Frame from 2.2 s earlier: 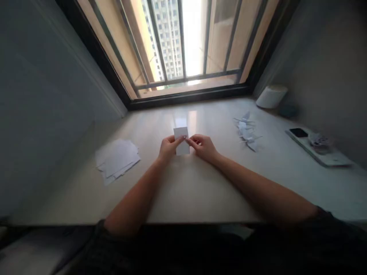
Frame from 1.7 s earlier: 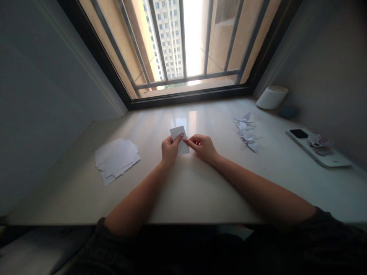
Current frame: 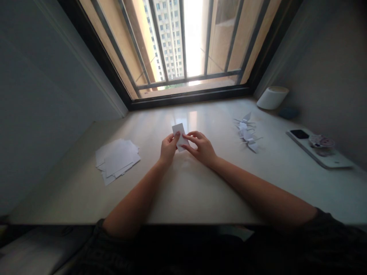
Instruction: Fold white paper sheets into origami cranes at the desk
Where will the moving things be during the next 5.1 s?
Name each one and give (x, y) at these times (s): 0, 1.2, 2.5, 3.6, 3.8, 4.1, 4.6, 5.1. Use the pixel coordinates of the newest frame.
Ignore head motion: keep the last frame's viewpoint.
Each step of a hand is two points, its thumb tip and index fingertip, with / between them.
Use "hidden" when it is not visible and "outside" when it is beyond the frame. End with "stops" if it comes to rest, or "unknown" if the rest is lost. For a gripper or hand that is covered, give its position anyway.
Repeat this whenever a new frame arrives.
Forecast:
folded white paper sheet: (181, 137) (185, 133) (182, 127) (188, 141) stops
left hand: (180, 132)/(183, 135) (186, 137)/(185, 132) (174, 134)/(174, 134) (189, 140)/(186, 133) (188, 139)/(186, 133) (187, 138)/(186, 132) (186, 139)/(185, 131) (183, 137)/(182, 130)
right hand: (183, 146)/(182, 137) (188, 140)/(184, 138) (200, 135)/(192, 131) (190, 136)/(194, 129) stops

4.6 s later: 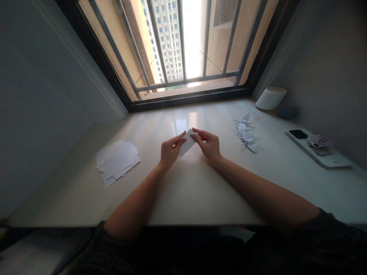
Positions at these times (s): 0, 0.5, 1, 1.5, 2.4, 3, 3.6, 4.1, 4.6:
folded white paper sheet: (187, 142) (186, 141) (188, 138) (186, 138) (183, 139) (186, 138) (189, 132) stops
left hand: (186, 140)/(185, 132) (183, 139)/(181, 131) (183, 138)/(181, 130) (182, 137)/(177, 129) (179, 136)/(178, 130) (181, 136)/(181, 131) (188, 139)/(187, 139) (190, 141)/(188, 138) (191, 140)/(188, 138)
right hand: (193, 135)/(192, 129) (191, 136)/(192, 131) (186, 142)/(189, 145) (186, 142)/(193, 148) (190, 136)/(188, 143) (184, 146)/(187, 149) (190, 137)/(194, 145) (190, 137)/(193, 144) (199, 128)/(200, 137)

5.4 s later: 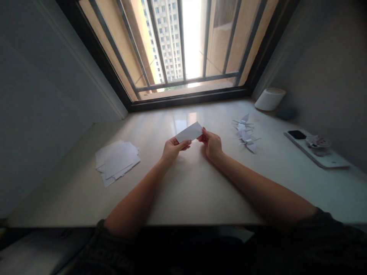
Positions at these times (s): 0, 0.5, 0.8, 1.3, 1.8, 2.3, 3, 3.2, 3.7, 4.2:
folded white paper sheet: (189, 133) (185, 131) (182, 129) (186, 135) (189, 131) (188, 131) (186, 133) (188, 131) (186, 135) (184, 140)
left hand: (191, 141)/(189, 139) (185, 139)/(182, 137) (182, 137)/(180, 135) (182, 136)/(181, 137) (186, 139)/(186, 141) (183, 136)/(182, 138) (164, 129)/(165, 130) (173, 131)/(177, 133) (179, 134)/(180, 140) (179, 134)/(180, 140)
right hand: (203, 127)/(201, 135) (193, 133)/(193, 138) (189, 138)/(190, 142) (186, 143)/(187, 143) (189, 141)/(189, 142) (186, 143)/(188, 145) (186, 144)/(189, 148) (187, 139)/(187, 142) (195, 131)/(190, 145) (188, 140)/(186, 139)

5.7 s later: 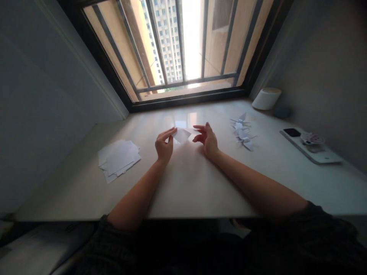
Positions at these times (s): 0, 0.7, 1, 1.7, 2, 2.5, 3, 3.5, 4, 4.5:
left hand: (172, 136)/(177, 129) (174, 130)/(174, 128) (178, 133)/(178, 132) (181, 135)/(181, 135) (182, 136)/(183, 136) (182, 136)/(182, 136) (184, 137)/(176, 125) (175, 132)/(168, 126) (177, 131)/(178, 130) (183, 136)/(177, 128)
right hand: (206, 124)/(194, 128) (194, 130)/(195, 128) (195, 130)/(195, 128) (195, 131)/(194, 129) (194, 131)/(193, 129) (193, 132)/(193, 129) (193, 132)/(193, 129) (188, 136)/(190, 128) stops

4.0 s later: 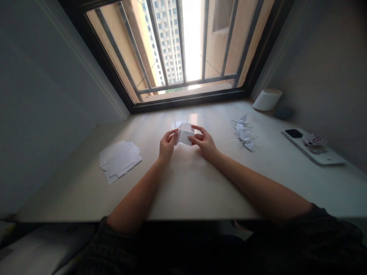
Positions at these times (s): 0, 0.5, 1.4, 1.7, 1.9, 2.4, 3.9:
left hand: (178, 132)/(179, 131) (184, 137)/(178, 129) (183, 137)/(184, 137) (182, 136)/(183, 134) (182, 136)/(183, 133) (182, 136)/(184, 135) (188, 140)/(187, 139)
right hand: (189, 137)/(191, 128) (189, 137)/(191, 127) (186, 139)/(187, 132) (184, 144)/(183, 131) (185, 142)/(182, 132) (184, 145)/(181, 135) (189, 137)/(189, 132)

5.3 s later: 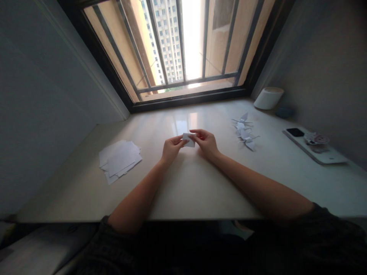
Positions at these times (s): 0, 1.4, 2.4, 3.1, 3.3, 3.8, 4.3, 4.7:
folded white paper sheet: (189, 140) (188, 138) (187, 139) (191, 136) (190, 137) (192, 138) (188, 134) (184, 131)
left hand: (190, 141)/(188, 136) (189, 139)/(187, 133) (188, 139)/(189, 138) (188, 139)/(188, 143) (186, 140)/(185, 145) (188, 140)/(188, 148) (189, 140)/(191, 147) (186, 136)/(188, 145)
right hand: (190, 136)/(190, 132) (193, 132)/(192, 138) (191, 135)/(192, 138) (195, 131)/(195, 135) (193, 132)/(194, 136) (197, 130)/(195, 136) (196, 129)/(192, 129) (188, 137)/(188, 138)

